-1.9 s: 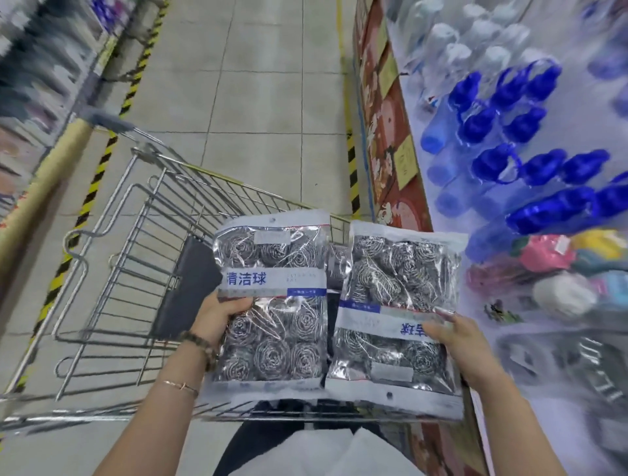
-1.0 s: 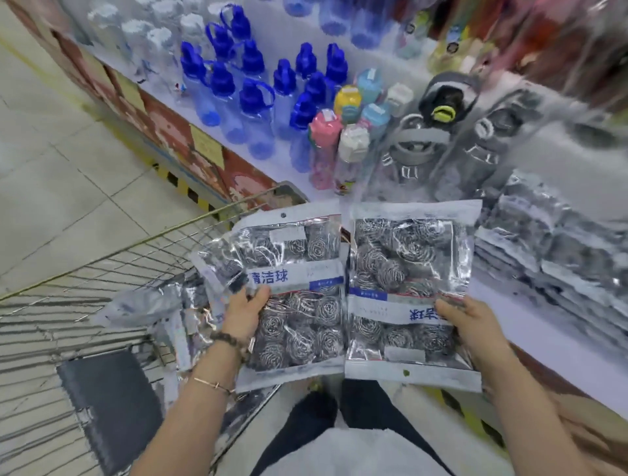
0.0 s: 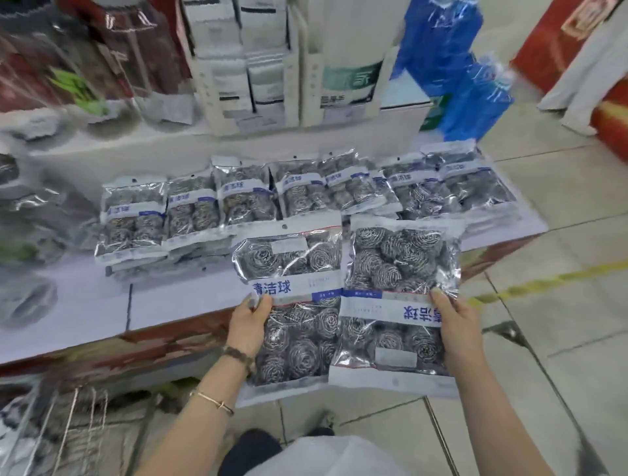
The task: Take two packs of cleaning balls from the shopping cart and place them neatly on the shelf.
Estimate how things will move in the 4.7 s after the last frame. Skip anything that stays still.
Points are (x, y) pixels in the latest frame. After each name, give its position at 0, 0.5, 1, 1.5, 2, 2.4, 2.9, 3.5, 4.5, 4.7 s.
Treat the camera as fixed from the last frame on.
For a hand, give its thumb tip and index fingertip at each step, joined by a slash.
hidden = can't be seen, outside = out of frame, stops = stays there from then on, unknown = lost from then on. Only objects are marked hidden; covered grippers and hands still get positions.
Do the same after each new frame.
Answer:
large pack of steel cleaning balls: (291, 306) (368, 230) (405, 176) (422, 180) (431, 180) (426, 183) (432, 169) stops
large pack of steel cleaning balls: (400, 302) (465, 258) (498, 203) (498, 165) (498, 163) (501, 164) (498, 149) (450, 144) (489, 173) (480, 173)
left hand: (268, 292)/(267, 311) (356, 210)/(353, 221) (395, 159)/(389, 173) (415, 163)/(402, 176) (427, 169)/(401, 157) (452, 188)/(430, 173) (480, 110)/(450, 88) (441, 141)/(428, 158) (483, 169)/(462, 161) (478, 172)/(463, 160)
right hand: (429, 289)/(424, 297) (498, 255)/(495, 259) (526, 193)/(521, 202) (520, 150)/(520, 157) (516, 151)/(521, 152) (517, 151)/(524, 151) (507, 130)/(512, 132) (525, 120)/(539, 114) (502, 162)/(509, 158) (490, 165)/(494, 161)

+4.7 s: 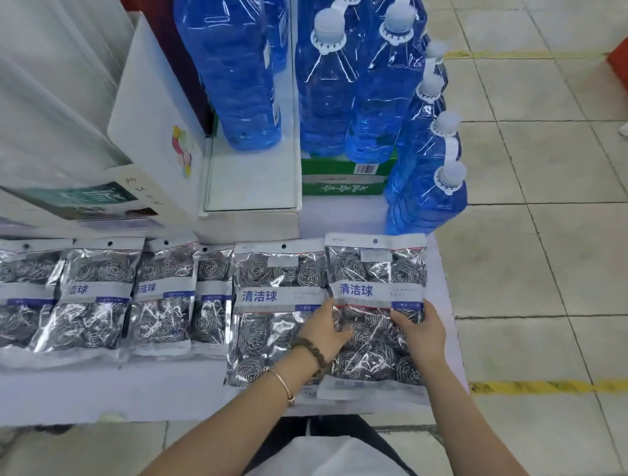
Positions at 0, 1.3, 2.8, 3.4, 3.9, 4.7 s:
left hand: (354, 328)/(346, 296) (318, 321)/(298, 289) outside outside outside outside
right hand: (392, 308)/(409, 296) (325, 320)/(343, 293) outside outside outside outside

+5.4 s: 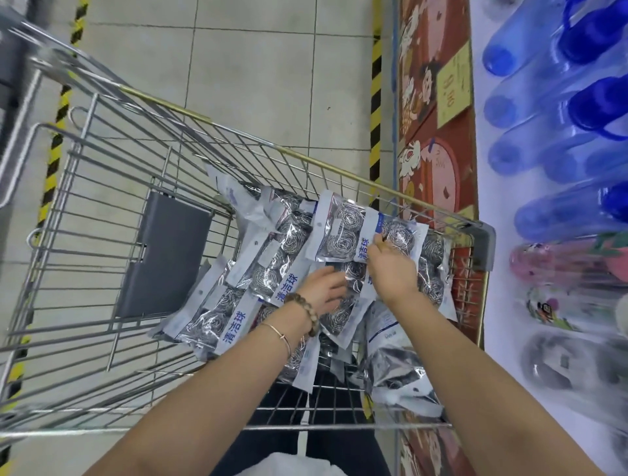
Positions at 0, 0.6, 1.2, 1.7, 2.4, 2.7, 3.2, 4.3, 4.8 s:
small pack of steel cleaning balls: (341, 304) (311, 259) (323, 256) (325, 257) (470, 368) outside outside outside outside
small pack of steel cleaning balls: (242, 201) (242, 201) (256, 215) (228, 232) (376, 306) (510, 438) outside outside outside
large pack of steel cleaning balls: (375, 238) (395, 260) stops
left hand: (349, 277)/(336, 271) (305, 239)/(301, 242) (234, 170)/(230, 184) (232, 239)/(233, 238) (384, 308)/(359, 298) (529, 451)/(503, 433) outside outside outside
right hand: (384, 262)/(376, 243) (330, 255)/(356, 231) (327, 249)/(332, 247) (328, 254)/(336, 252) (482, 382)/(498, 373) outside outside outside outside

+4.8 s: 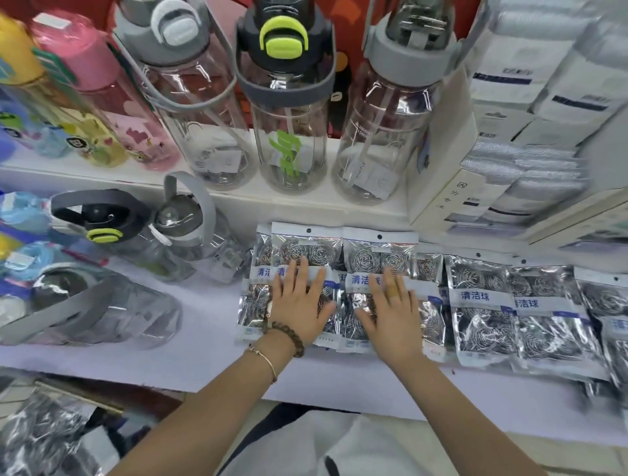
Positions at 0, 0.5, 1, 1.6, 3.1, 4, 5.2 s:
large pack of steel cleaning balls: hidden hidden hidden hidden (97, 475) outside outside
left hand: (335, 297)/(322, 263) (339, 299)/(325, 264) (335, 323)/(323, 287) (276, 354)/(262, 326) outside outside outside
right hand: (357, 304)/(371, 277) (360, 297)/(373, 283) (356, 304)/(369, 287) (325, 332)/(312, 309) (85, 470)/(78, 430) outside outside

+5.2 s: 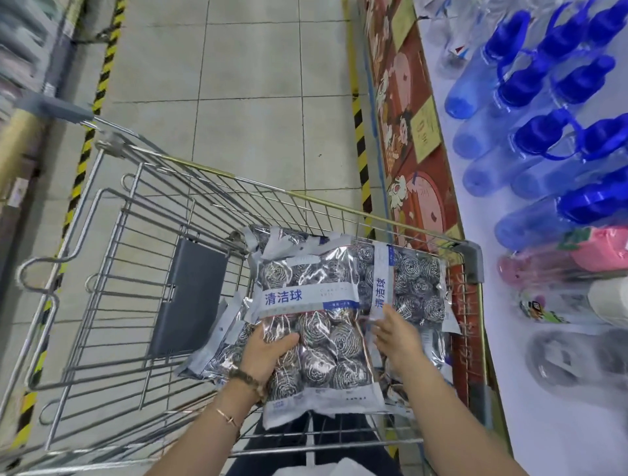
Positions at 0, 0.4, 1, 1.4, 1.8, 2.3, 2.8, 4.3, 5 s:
large pack of steel cleaning balls: (314, 329) (314, 317) (310, 316) (315, 332) (337, 356) (327, 408) outside hidden hidden
large pack of steel cleaning balls: (397, 285) (395, 283) (397, 298) (409, 328) (439, 367) outside outside hidden hidden
left hand: (303, 331)/(281, 311) (298, 327)/(284, 311) (290, 326)/(280, 312) (292, 333)/(282, 310) (313, 348)/(295, 306) (309, 378)/(295, 318) outside/(405, 430) outside outside
right hand: (380, 303)/(375, 314) (400, 294)/(402, 304) (396, 306)/(388, 307) (405, 327)/(415, 336) (439, 364)/(460, 348) (481, 475)/outside outside unknown

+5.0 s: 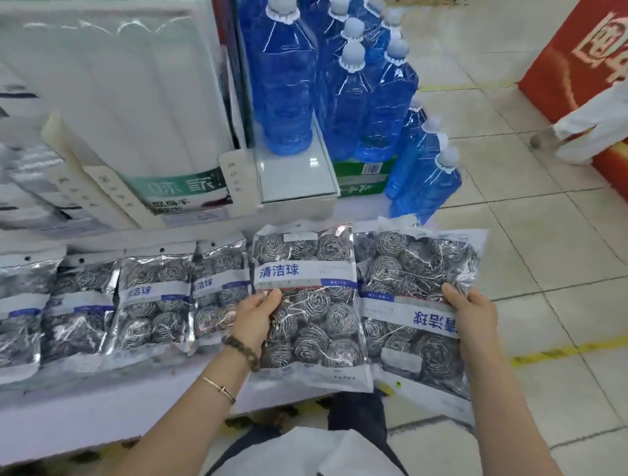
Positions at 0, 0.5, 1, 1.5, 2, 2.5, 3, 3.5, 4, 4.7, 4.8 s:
large pack of steel cleaning balls: (309, 304) (331, 290) (336, 283) (330, 285) stops
large pack of steel cleaning balls: (420, 314) (437, 273) (442, 269) (399, 258) (378, 266) (406, 267) (401, 277) (406, 269) stops
left hand: (281, 291)/(286, 297) (307, 280)/(278, 284) (360, 279)/(335, 256) (382, 246)/(370, 232) (390, 228)/(391, 209) (392, 287)/(361, 279) (374, 283)/(355, 253) (361, 293)/(333, 264) (359, 288)/(332, 260) (344, 301)/(333, 282) (338, 307)/(326, 292)
right hand: (441, 284)/(450, 297) (448, 249)/(455, 254) (454, 238)/(457, 243) (431, 225)/(458, 197) (398, 261)/(398, 245) (421, 268)/(425, 264) (414, 272)/(435, 242) (390, 280)/(389, 254) (385, 273)/(387, 247) (384, 288)/(381, 267) (378, 294)/(372, 272)

